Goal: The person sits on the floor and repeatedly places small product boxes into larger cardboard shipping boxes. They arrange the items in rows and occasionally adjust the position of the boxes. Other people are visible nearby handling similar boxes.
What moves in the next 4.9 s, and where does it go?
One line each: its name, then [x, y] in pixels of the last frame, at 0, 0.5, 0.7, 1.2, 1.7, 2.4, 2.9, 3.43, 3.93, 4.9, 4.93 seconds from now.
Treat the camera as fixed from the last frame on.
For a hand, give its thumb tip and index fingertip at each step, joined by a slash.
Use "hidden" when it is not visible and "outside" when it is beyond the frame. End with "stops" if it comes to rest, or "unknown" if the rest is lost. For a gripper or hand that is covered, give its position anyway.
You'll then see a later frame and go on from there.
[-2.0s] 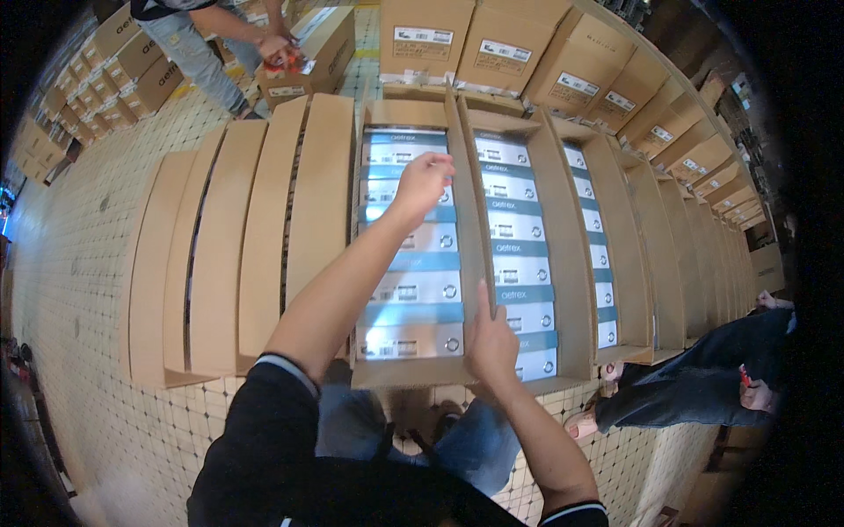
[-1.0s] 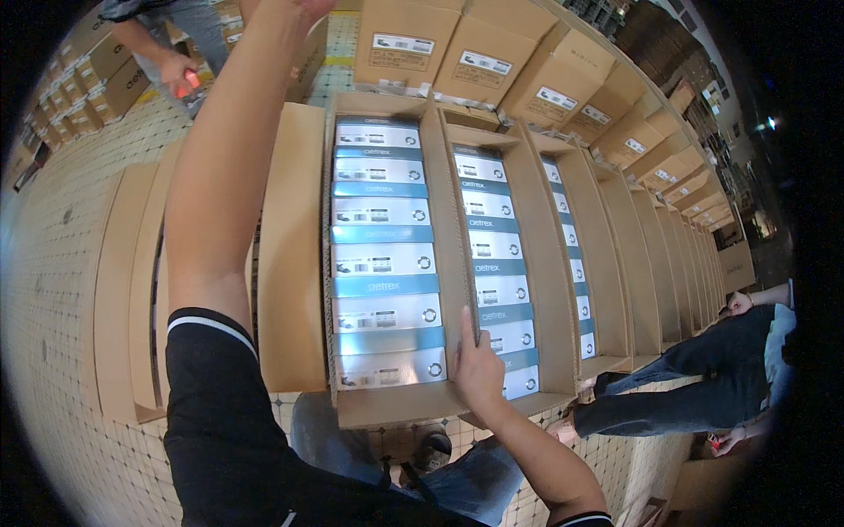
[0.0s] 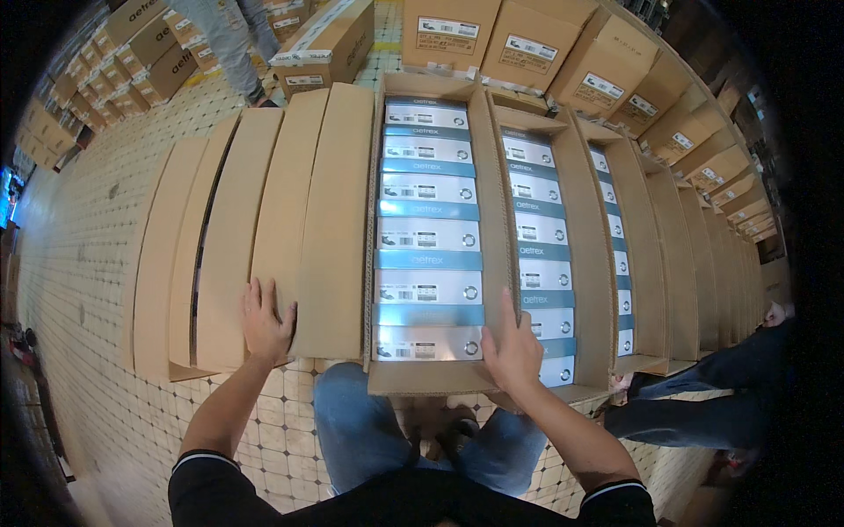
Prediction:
cardboard carton of shoe boxes: [430, 231] [433, 241] [431, 244] [430, 258] [434, 250] [438, 230] stops
cardboard carton of shoe boxes: [310, 224] [310, 224] [310, 224] [310, 224] [310, 224] [304, 241] [284, 257] [298, 229] [299, 228] [296, 265] [294, 270]
left hand: [291, 306]/[268, 280] [287, 311]/[265, 283] [284, 310]/[265, 283] [287, 313]/[266, 285] [295, 305]/[276, 279] [299, 346]/[280, 300] [211, 287]/[212, 280] [194, 140]/[191, 157] [196, 142]/[192, 159] [249, 308]/[236, 273] [249, 308]/[237, 274]
right hand: [488, 332]/[508, 290] [502, 334]/[502, 311] [502, 333]/[503, 311] [507, 337]/[506, 314] [499, 320]/[512, 306] [341, 329]/[336, 298] [347, 300]/[334, 275] [344, 107]/[346, 83] [348, 111]/[351, 83] [285, 368]/[291, 343] [287, 387]/[290, 362]

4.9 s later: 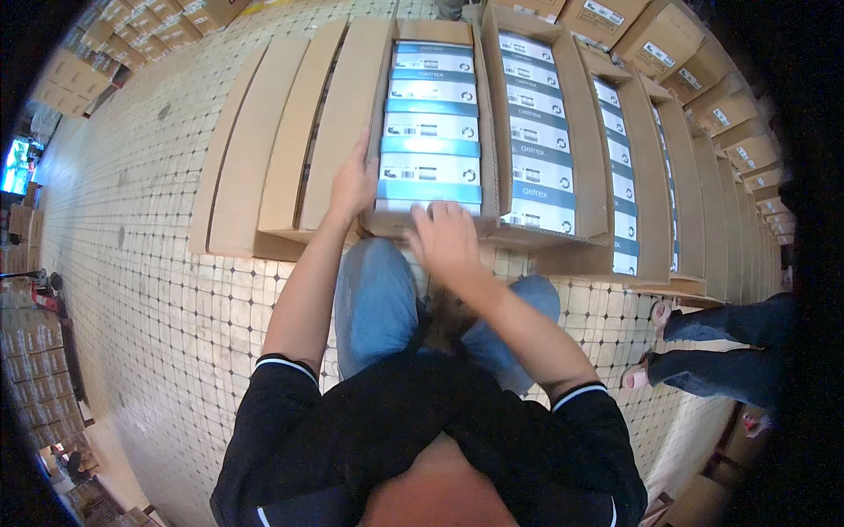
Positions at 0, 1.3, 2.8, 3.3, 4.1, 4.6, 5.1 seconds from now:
cardboard carton of shoe boxes: [320, 132] [320, 132] [320, 132] [320, 132] [320, 132] [221, 125] [163, 170]
right hand: [412, 235]/[420, 210] [496, 153]/[500, 152] [491, 120]/[496, 89] [487, 124]/[497, 87] [504, 122]/[500, 106] [325, 230]/[327, 195] [359, 165]/[346, 146]

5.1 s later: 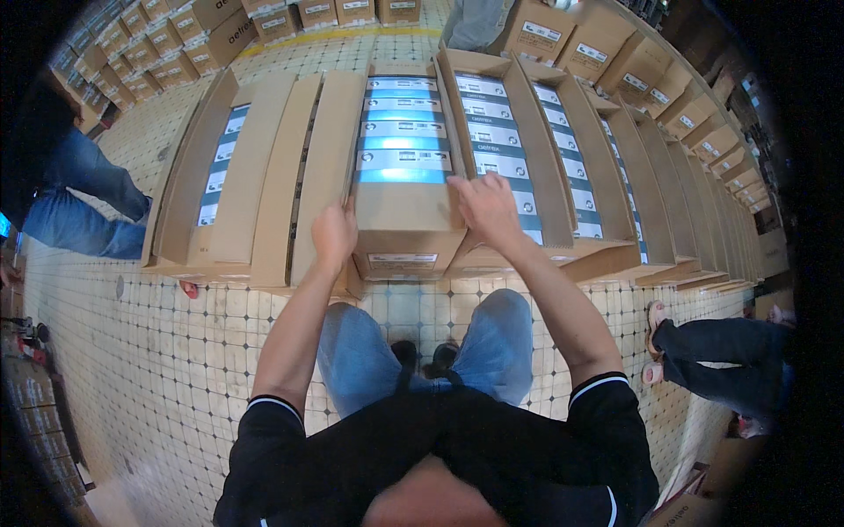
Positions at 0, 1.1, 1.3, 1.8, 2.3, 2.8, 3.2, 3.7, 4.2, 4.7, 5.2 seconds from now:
cardboard carton of shoe boxes: [405, 165] [406, 138] [404, 144] [402, 148] [398, 153] [399, 159] [400, 166] [401, 161] stops
left hand: [350, 201]/[345, 212] [340, 91]/[329, 96] [343, 118]/[334, 121] [357, 237]/[346, 212] [355, 245]/[344, 223] [359, 247]/[344, 220] [359, 248]/[346, 221] [358, 250]/[342, 217] [351, 250]/[346, 218] [350, 254]/[348, 218] [360, 264]/[353, 223]
right hand: [465, 202]/[456, 184] [462, 64]/[461, 54] [460, 95]/[459, 84] [422, 223]/[423, 200] [372, 220]/[383, 200] [379, 266]/[384, 233] [379, 268]/[385, 235] [377, 267]/[383, 236] [378, 264]/[382, 240] [395, 242]/[397, 244] [403, 86]/[401, 92]

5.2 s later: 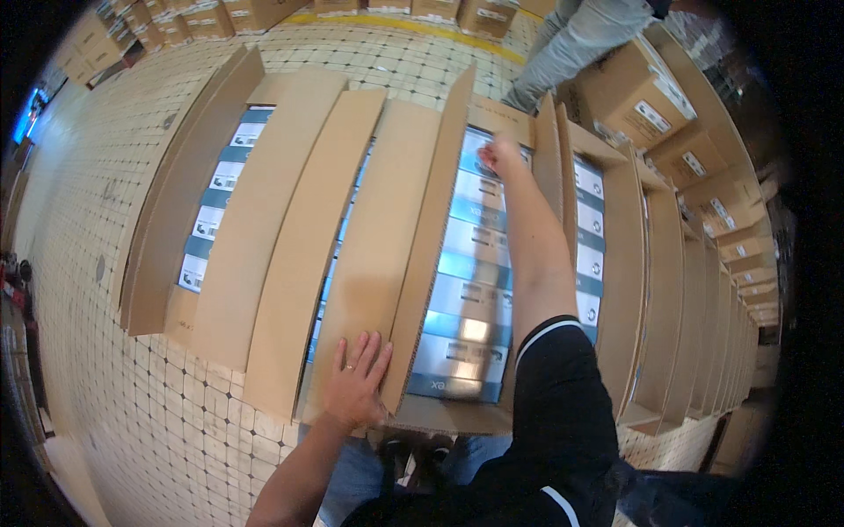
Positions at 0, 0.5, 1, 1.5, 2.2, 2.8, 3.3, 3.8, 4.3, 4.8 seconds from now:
cardboard carton of shoe boxes: [472, 263] [471, 259] [472, 259] [469, 257] [494, 258] stops
cardboard carton of shoe boxes: [340, 250] [340, 250] [340, 250] [340, 250] [354, 250] [329, 260] [352, 219] [358, 205] stops
left hand: [384, 391]/[387, 345] [380, 384]/[382, 343] [366, 391]/[376, 336] [406, 395]/[385, 331] [306, 410]/[287, 361] [237, 369]/[241, 362] [215, 103]/[211, 114] [228, 72]/[220, 94] [226, 76]/[220, 100] [210, 78]/[217, 96]

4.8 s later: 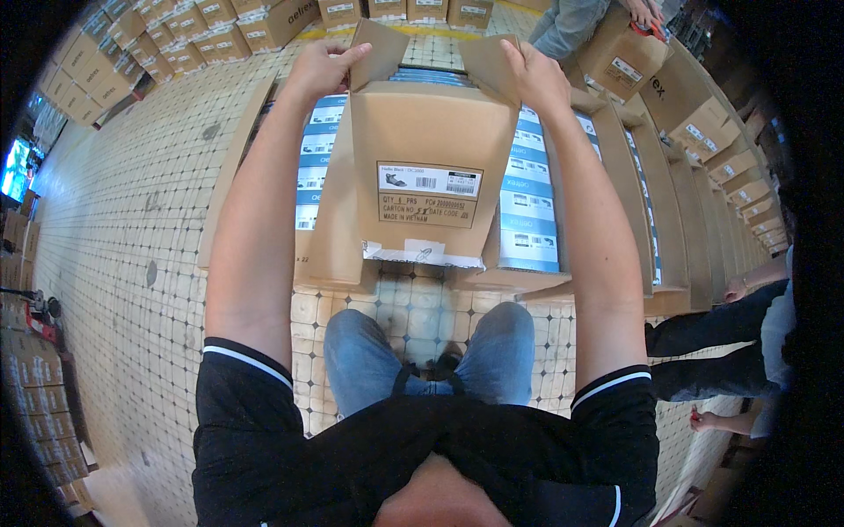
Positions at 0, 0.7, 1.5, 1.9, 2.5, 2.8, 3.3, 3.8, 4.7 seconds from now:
cardboard carton of shoe boxes: [429, 152] [428, 177] [423, 178] [425, 195] [426, 186] [425, 189] [429, 181] stops
left hand: [370, 47]/[357, 63] [367, 170]/[350, 155] [373, 207]/[365, 200] [372, 207]/[362, 201] [373, 213]/[363, 200] [386, 164]/[375, 155] [385, 166]/[379, 147] [379, 177]/[370, 163] [381, 180]/[373, 166]
right hand: [504, 44]/[511, 51] [485, 171]/[500, 176] [403, 266]/[420, 227] [406, 339]/[413, 315] [486, 245]/[483, 225] [485, 248]/[481, 224] [479, 268]/[473, 247] [474, 275]/[470, 258] outside

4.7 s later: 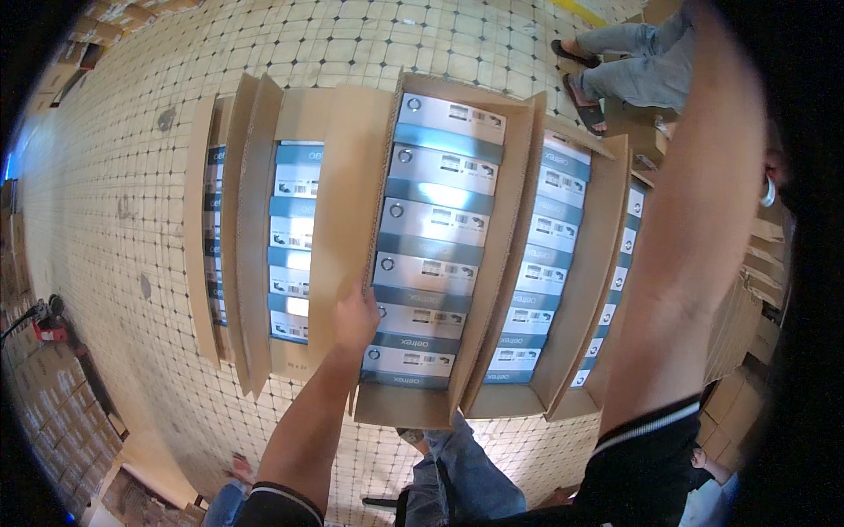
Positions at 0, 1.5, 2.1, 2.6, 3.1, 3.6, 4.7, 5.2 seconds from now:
cardboard carton of shoe boxes: [429, 250] [433, 278] [430, 337] [381, 320] stops
cardboard carton of shoe boxes: [303, 240] [303, 240] [303, 240] [303, 240] [314, 248] [301, 260] [308, 256] [315, 283]
left hand: [372, 294]/[362, 268] [261, 457]/[262, 453] [280, 456]/[279, 449] [291, 442]/[291, 433] [281, 377]/[282, 375] [237, 371]/[240, 373] [196, 326]/[199, 322] [270, 414]/[263, 400]
right hand: outside [420, 406]/[429, 403] [442, 404]/[484, 382] [369, 474]/[376, 471] [328, 363]/[356, 346] [371, 395]/[386, 391] [357, 339]/[384, 333] [300, 388]/[303, 368]

